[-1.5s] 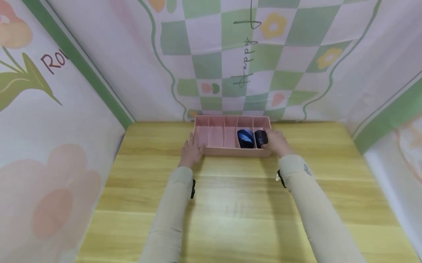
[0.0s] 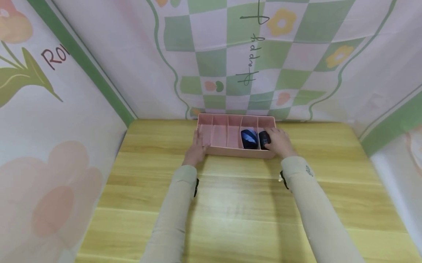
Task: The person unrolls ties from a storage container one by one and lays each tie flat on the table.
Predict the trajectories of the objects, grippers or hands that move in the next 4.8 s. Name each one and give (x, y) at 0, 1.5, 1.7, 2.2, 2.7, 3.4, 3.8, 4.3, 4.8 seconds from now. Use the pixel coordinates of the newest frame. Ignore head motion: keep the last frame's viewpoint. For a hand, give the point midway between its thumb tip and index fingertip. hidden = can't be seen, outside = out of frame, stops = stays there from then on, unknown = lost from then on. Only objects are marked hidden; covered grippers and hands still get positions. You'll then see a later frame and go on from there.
dark floral patterned tie: (265, 140) (256, 135) (247, 140) (229, 159) (220, 173) (216, 175) (216, 176) stops
left hand: (214, 137) (215, 137) (215, 137) (214, 137) (214, 137) (212, 136) (212, 136) (217, 138) (221, 164)
right hand: (273, 136) (264, 132) (255, 137) (235, 156) (227, 171) (222, 172) stops

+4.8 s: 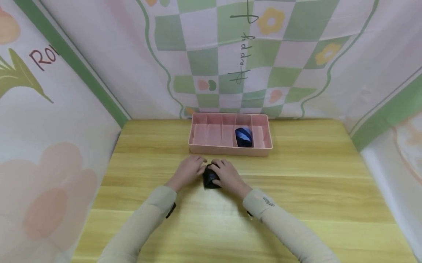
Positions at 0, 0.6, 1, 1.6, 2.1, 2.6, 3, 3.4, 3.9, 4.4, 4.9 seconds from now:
dark floral patterned tie: (211, 177) (213, 179) (213, 180) (212, 181) (211, 182) (203, 181) (201, 181) (201, 180) (204, 181) (208, 181) (208, 183)
left hand: (215, 163) (216, 174) (215, 177) (214, 180) (211, 182) (202, 180) (201, 179) (200, 180) (195, 181) (208, 181) (214, 184)
right hand: (218, 173) (218, 175) (218, 177) (219, 181) (218, 180) (211, 178) (210, 179) (211, 181) (222, 180) stops

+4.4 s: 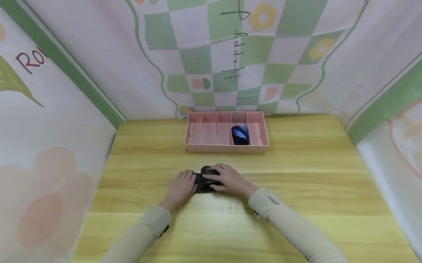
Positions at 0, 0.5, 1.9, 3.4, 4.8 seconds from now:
right hand: (215, 181) (217, 180) (227, 179) (250, 179) (255, 179)

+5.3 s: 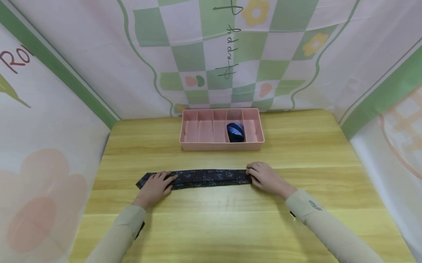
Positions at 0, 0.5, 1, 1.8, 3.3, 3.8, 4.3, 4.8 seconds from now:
dark floral patterned tie: (201, 178) (202, 176) (205, 176) (211, 175) (220, 175) (223, 175) (227, 174) (231, 174)
right hand: (258, 176) (264, 176) (274, 172) (282, 169) (308, 168) (313, 167) (323, 171) (328, 169)

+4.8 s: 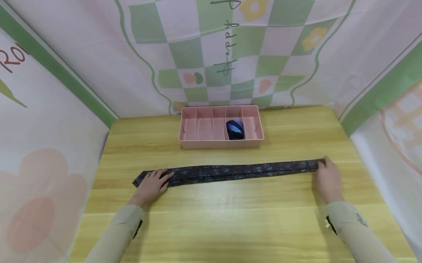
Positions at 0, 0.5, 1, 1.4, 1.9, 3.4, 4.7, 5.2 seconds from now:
dark floral patterned tie: (230, 172) (232, 172) (234, 172) (234, 172) (235, 172) (235, 165) (233, 158) (233, 156)
right hand: (328, 167) (330, 167) (331, 168) (330, 166) (329, 168) (317, 158) (313, 151) (313, 149)

